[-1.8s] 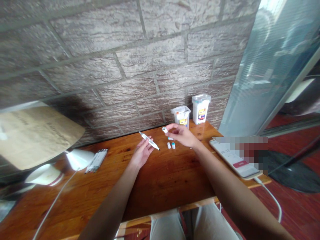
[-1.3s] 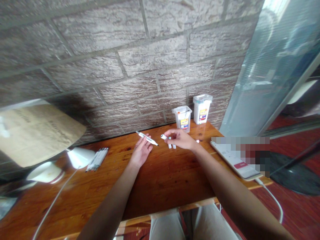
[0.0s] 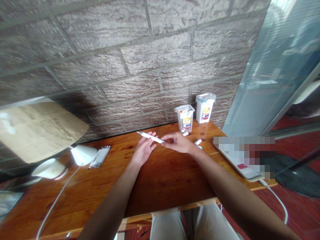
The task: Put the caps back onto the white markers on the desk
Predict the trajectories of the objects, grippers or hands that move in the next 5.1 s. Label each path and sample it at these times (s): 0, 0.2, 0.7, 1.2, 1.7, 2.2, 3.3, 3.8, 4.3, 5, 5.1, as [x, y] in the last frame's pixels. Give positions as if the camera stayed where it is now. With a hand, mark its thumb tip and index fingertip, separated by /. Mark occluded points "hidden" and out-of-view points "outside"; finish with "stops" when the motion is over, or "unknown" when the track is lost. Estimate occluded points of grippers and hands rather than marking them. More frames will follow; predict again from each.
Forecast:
white dual-tip marker: [150, 137] [148, 138] [137, 143] [141, 149] stops
white dual-tip marker: hidden hidden hidden hidden hidden [131, 134] [140, 136] [145, 136] [146, 137] [157, 140] [159, 141]
white marker cap: [162, 141] [161, 142] [166, 132] [166, 132] [166, 130] [160, 138] [155, 145] [156, 142] [156, 144] [158, 150] [159, 151]
white marker cap: [171, 145] [171, 145] [171, 145] [171, 145] [171, 145] [171, 145] [171, 145] [171, 145] [171, 145] [166, 133] [168, 127]
left hand: [151, 139]/[150, 133] [151, 140]/[150, 134] [143, 139]/[141, 142] [147, 146]/[142, 151] [113, 150]/[107, 156] [132, 135]/[132, 132] [142, 137]/[141, 134] [148, 140]/[147, 136] [153, 142]/[152, 137] [161, 148]/[162, 143] [162, 149]/[163, 145]
right hand: [162, 145]/[159, 143] [161, 144]/[159, 143] [165, 135]/[165, 133] [165, 134]/[165, 132] [165, 133]/[166, 132] [159, 140]/[159, 138] [155, 146]/[153, 145] [156, 145]/[154, 144] [163, 133]/[164, 133] [168, 134]/[168, 133] [170, 127]/[170, 125]

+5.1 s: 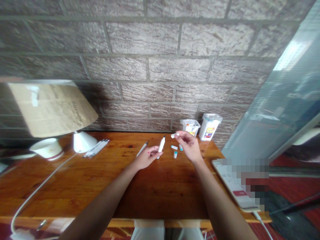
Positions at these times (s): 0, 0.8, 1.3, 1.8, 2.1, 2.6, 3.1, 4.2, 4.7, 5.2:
white dual-tip marker: [161, 147] [164, 146] [159, 145] [162, 143] [161, 141] [170, 147] [176, 149] [184, 143] [173, 141] [172, 141]
white marker cap: [158, 157] [153, 153] [150, 150] [155, 150] [157, 151] [162, 155] [168, 160] [148, 177] [153, 142] [156, 143]
white marker cap: [174, 135] [175, 135] [170, 139] [169, 137] [167, 132] [179, 139] [181, 143] [193, 137] [181, 141] [183, 141]
left hand: [163, 155]/[164, 151] [163, 155]/[165, 154] [160, 149]/[160, 149] [162, 149]/[160, 154] [161, 148]/[162, 149] [170, 155]/[169, 147] [174, 163]/[173, 157] [156, 176]/[150, 175] [151, 142]/[150, 138] [154, 145]/[153, 141]
right hand: [176, 136]/[175, 134] [176, 135]/[175, 131] [166, 142]/[168, 140] [160, 148]/[159, 142] [179, 132]/[164, 138] [184, 133]/[170, 139] [183, 134]/[176, 144] [199, 128]/[188, 138] [187, 128]/[177, 137] [170, 135]/[167, 139]

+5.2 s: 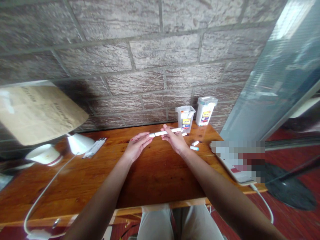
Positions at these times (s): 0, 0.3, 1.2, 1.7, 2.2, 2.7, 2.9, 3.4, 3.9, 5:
white dual-tip marker: [140, 144] [140, 144] [140, 144] [140, 144] [140, 144] [140, 144] [140, 144] [140, 144] [140, 144] [142, 156]
white dual-tip marker: [167, 131] [174, 131] [155, 137] [152, 139] [150, 137] [152, 141] [150, 143] [149, 142] [156, 140] [151, 143]
bunch of white markers: [94, 148] [94, 148] [94, 148] [94, 148] [94, 148] [94, 148] [94, 148] [94, 148] [103, 144] [148, 152]
white marker cap: [152, 135] [162, 136] hidden hidden hidden hidden hidden hidden hidden hidden
left hand: [150, 138]/[149, 133] [156, 143]/[156, 142] [149, 136]/[153, 135] [150, 136]/[155, 135] [142, 130]/[146, 134] [139, 133]/[140, 135] [138, 134]/[141, 135] [116, 142]/[100, 141] [110, 142]/[102, 143] [148, 150]/[143, 153]
right hand: [164, 125]/[162, 130] [154, 140]/[154, 139] [151, 142]/[149, 148] [150, 142]/[150, 149] [157, 141]/[157, 143] [162, 146]/[156, 142] [158, 148]/[155, 145] stops

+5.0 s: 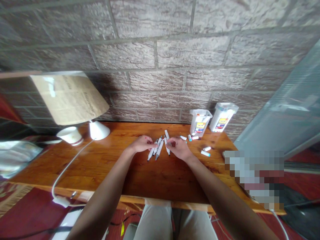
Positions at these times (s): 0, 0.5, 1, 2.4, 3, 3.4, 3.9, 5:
white dual-tip marker: [152, 151] [154, 148] [156, 145] [154, 131] [155, 143] [159, 150] [160, 149] [155, 134]
white marker cap with green end: [183, 138] [183, 138] [183, 138] [183, 138] [183, 130] [175, 131] [168, 137] [153, 122]
left hand: [159, 147]/[153, 148] [158, 141]/[153, 147] [161, 139]/[156, 143] [153, 129]/[152, 129] [155, 141]/[156, 138] [161, 148]/[163, 146] [163, 149]/[165, 146] [155, 132]/[155, 122]
right hand: [167, 145]/[166, 144] [166, 146]/[165, 145] [165, 146]/[165, 146] [182, 137]/[182, 137] [182, 133]/[181, 131] [174, 134]/[175, 129] [168, 143]/[167, 135] [179, 140]/[181, 134]

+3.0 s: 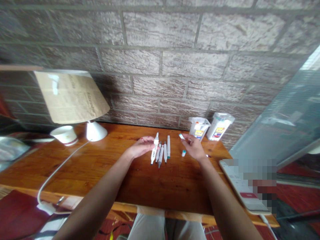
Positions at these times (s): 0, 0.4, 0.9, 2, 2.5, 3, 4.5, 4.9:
white dual-tip marker: [155, 148] [158, 155] [159, 155] [155, 139] [153, 133] [153, 133] [163, 142] [162, 144]
white marker cap with green end: [182, 137] [176, 138] [168, 143] [154, 127] [144, 126] [143, 127] [156, 137] [155, 138]
white marker cap with blue end: [183, 153] [183, 153] [183, 153] [183, 153] [171, 143] [169, 141] [172, 149] [171, 152]
left hand: [155, 147]/[156, 144] [161, 154]/[162, 152] [162, 155]/[164, 152] [156, 137]/[155, 127] [152, 133]/[152, 130] [152, 132]/[151, 129] [154, 132]/[163, 134] [155, 132]/[166, 135]
right hand: [181, 140]/[180, 138] [175, 141]/[175, 136] [168, 149]/[167, 142] [179, 147]/[180, 140] [173, 145]/[171, 141] [172, 143]/[171, 139] [166, 144]/[163, 146] [166, 142]/[166, 152]

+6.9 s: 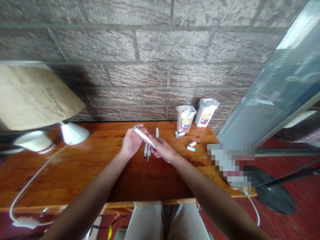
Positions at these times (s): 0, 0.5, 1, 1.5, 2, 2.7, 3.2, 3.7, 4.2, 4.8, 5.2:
white dual-tip marker: [145, 137] [164, 129] [160, 130] [171, 130] [170, 129] [170, 132] [170, 130] [152, 128] [161, 149] [171, 139] [170, 141]
white marker cap with green end: [138, 131] [160, 116] [162, 117] [181, 119] [179, 119] [179, 124] [182, 123] [165, 128] [155, 134] [175, 126] [175, 129]
white marker cap with blue end: [153, 145] [169, 142] [158, 144] [161, 142] [160, 140] [160, 142] [158, 137] [137, 126] [167, 162] [166, 152] [164, 152]
left hand: [136, 124]/[142, 126] [145, 127]/[151, 130] [159, 150]/[160, 133] [160, 148]/[160, 133] [160, 146]/[158, 138] [160, 147]/[160, 140] [158, 141]/[158, 136] [141, 126]/[139, 123] [154, 135]/[157, 131] [150, 132]/[153, 133] [143, 129]/[145, 130]
right hand: [148, 134]/[145, 144] [162, 126]/[160, 130] [158, 129]/[158, 127] [187, 119]/[174, 132] [185, 116]/[174, 130] [184, 117]/[176, 134] [187, 117]/[178, 128] [166, 126]/[164, 125] [154, 129]/[155, 144] [178, 118]/[176, 135] [180, 119]/[175, 136]

